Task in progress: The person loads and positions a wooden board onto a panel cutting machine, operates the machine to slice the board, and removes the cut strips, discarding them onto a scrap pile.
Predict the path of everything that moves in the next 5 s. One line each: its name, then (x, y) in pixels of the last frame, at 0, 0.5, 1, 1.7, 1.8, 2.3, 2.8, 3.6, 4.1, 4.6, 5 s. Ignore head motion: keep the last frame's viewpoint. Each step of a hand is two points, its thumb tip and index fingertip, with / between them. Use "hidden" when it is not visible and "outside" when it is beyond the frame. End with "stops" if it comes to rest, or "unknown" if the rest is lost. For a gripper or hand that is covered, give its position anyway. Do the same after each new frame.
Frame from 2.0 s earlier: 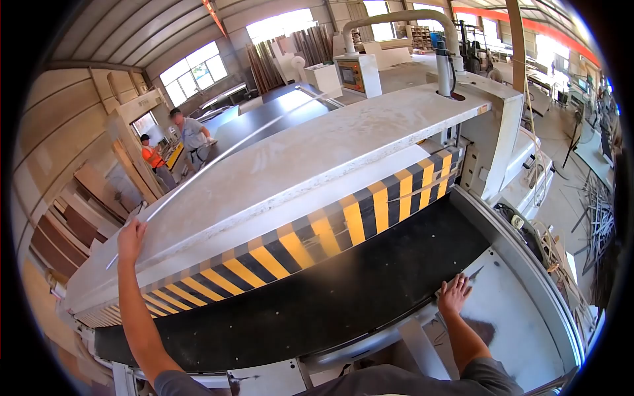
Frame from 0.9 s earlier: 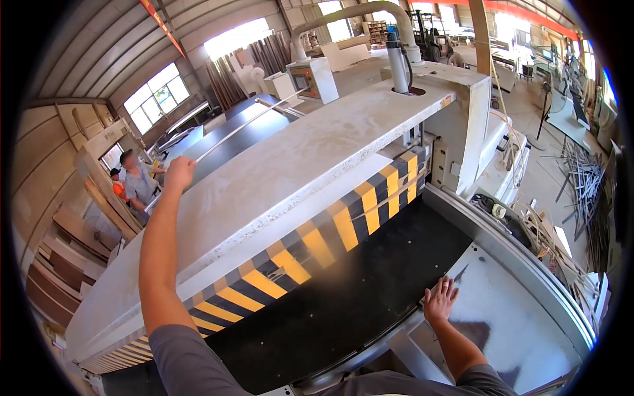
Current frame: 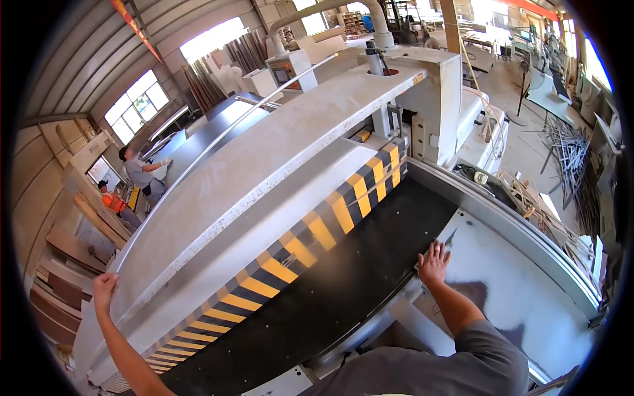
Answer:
long thin white strip: (199, 158) (202, 178) (173, 208) stops
left hand: (115, 276)/(116, 282) (117, 286)/(116, 276) (176, 371)/(167, 373) (242, 393)/outside (241, 392)/outside (240, 392)/outside (241, 391)/outside (246, 386)/(236, 392) unknown

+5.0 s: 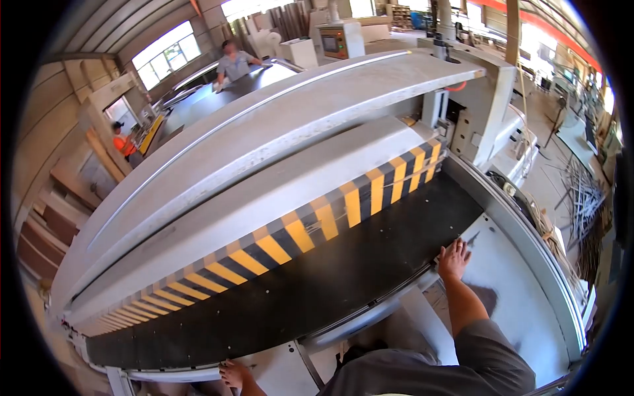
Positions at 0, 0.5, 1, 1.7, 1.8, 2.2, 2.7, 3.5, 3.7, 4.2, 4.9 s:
long thin dark strip: hidden hidden hidden hidden hidden hidden hidden (329, 250) (352, 287) (397, 386) (522, 368)
left hand: (229, 360)/(221, 366) (227, 360)/(220, 367) (228, 360)/(221, 366) (231, 360)/(223, 366) (231, 360)/(221, 365) (275, 340)/(264, 331) (335, 297)/(331, 284) (326, 266)/(312, 255) (328, 315)/(317, 303) outside outside
right hand: (444, 248)/(458, 240) (444, 248)/(457, 240) (444, 248)/(457, 240) (445, 250)/(459, 240) (446, 253)/(460, 242) (473, 283)/(486, 274) (472, 286)/(483, 279) (468, 286)/(481, 278) (469, 286)/(483, 277) (470, 311)/(470, 308) unknown

